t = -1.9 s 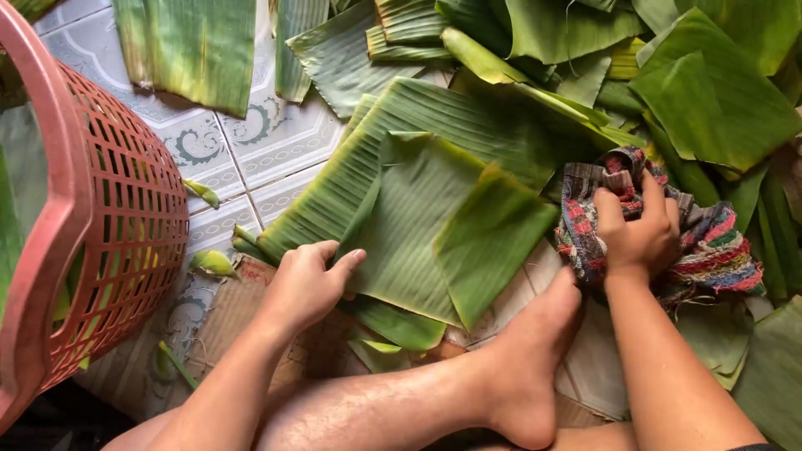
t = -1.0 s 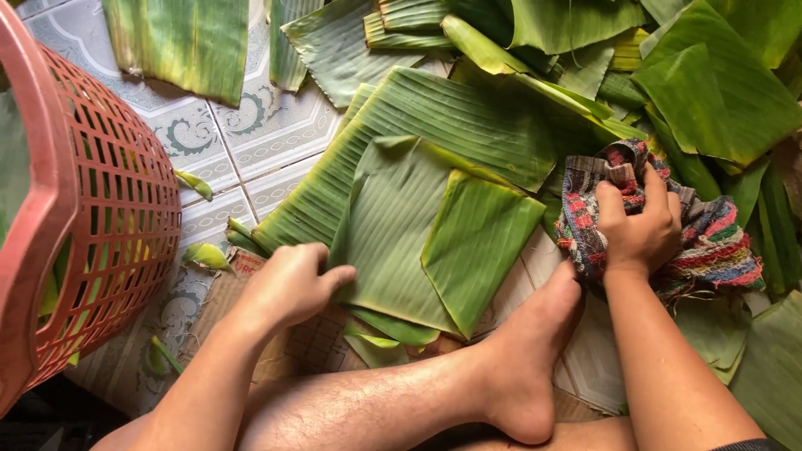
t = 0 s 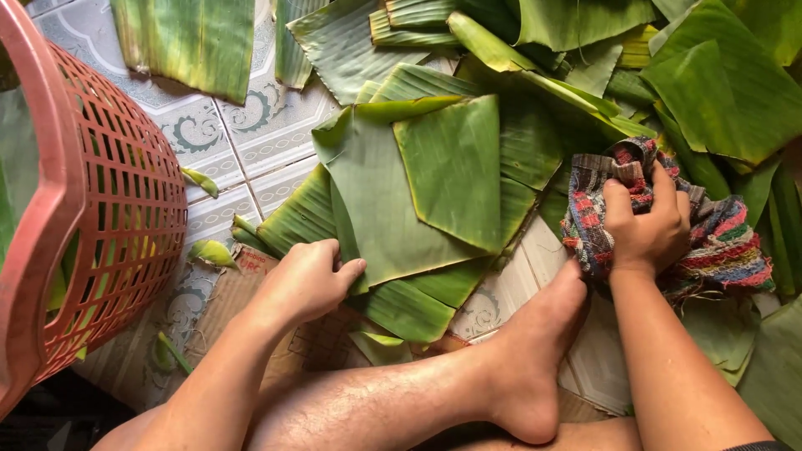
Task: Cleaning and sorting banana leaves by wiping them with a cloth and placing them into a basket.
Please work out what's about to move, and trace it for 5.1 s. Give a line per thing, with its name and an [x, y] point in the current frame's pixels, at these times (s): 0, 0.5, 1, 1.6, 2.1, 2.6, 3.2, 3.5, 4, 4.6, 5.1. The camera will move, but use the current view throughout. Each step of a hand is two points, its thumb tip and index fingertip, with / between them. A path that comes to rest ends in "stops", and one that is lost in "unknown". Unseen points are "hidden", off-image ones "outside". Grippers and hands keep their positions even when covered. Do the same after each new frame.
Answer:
large cut banana leaf piece: [407, 190] [471, 234] [413, 188] [448, 179] [439, 180] [437, 176] [442, 175] [444, 175] stops
left hand: [354, 268]/[335, 280] [348, 247]/[362, 241] [269, 194]/[280, 181] [359, 264]/[341, 281] [345, 276]/[330, 285] [348, 281]/[326, 284] [354, 282]/[331, 285] [355, 281]/[331, 286] [356, 281]/[331, 286] [356, 284]/[331, 285] [351, 291]/[327, 289]

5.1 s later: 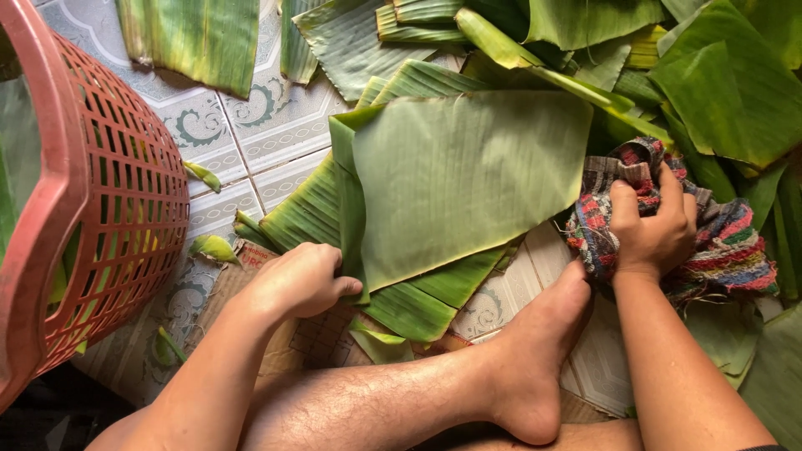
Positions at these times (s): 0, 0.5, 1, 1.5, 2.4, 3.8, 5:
left hand: [355, 291]/[330, 288] [333, 261]/[310, 269] [330, 268]/[314, 271] [331, 275]/[307, 282] [335, 273]/[310, 278] stops

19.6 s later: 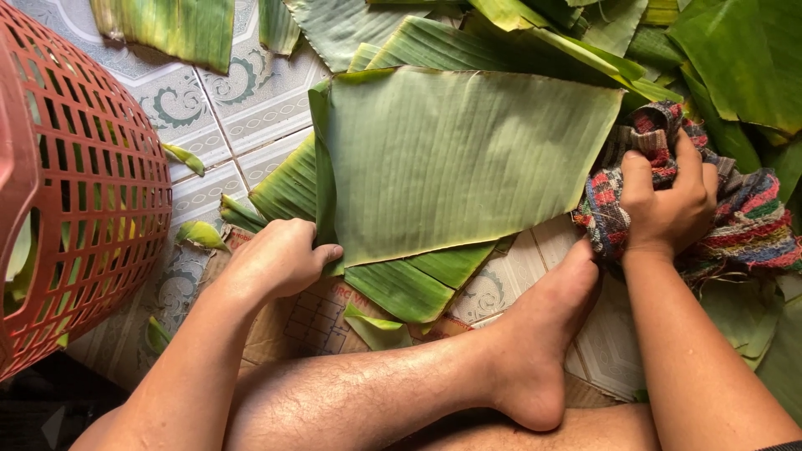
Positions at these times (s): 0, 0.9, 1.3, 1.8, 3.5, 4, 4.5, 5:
large cut banana leaf piece: [454, 160] [464, 152] [360, 78] [413, 122] [421, 145] stops
multicolored woven cloth: [678, 193] [439, 158] [711, 198] [487, 198] [610, 177] [610, 177] [614, 180] [603, 174]
left hand: [332, 255]/[312, 262] [331, 266]/[317, 271] [226, 188]/[243, 140] [374, 290]/[378, 272] [366, 288]/[394, 256] [367, 287]/[396, 255] [369, 281]/[377, 240] [369, 281]/[372, 245]
right hand: [636, 158]/[679, 132] [380, 225]/[383, 178] [638, 202]/[688, 154] [442, 242]/[414, 193] unknown

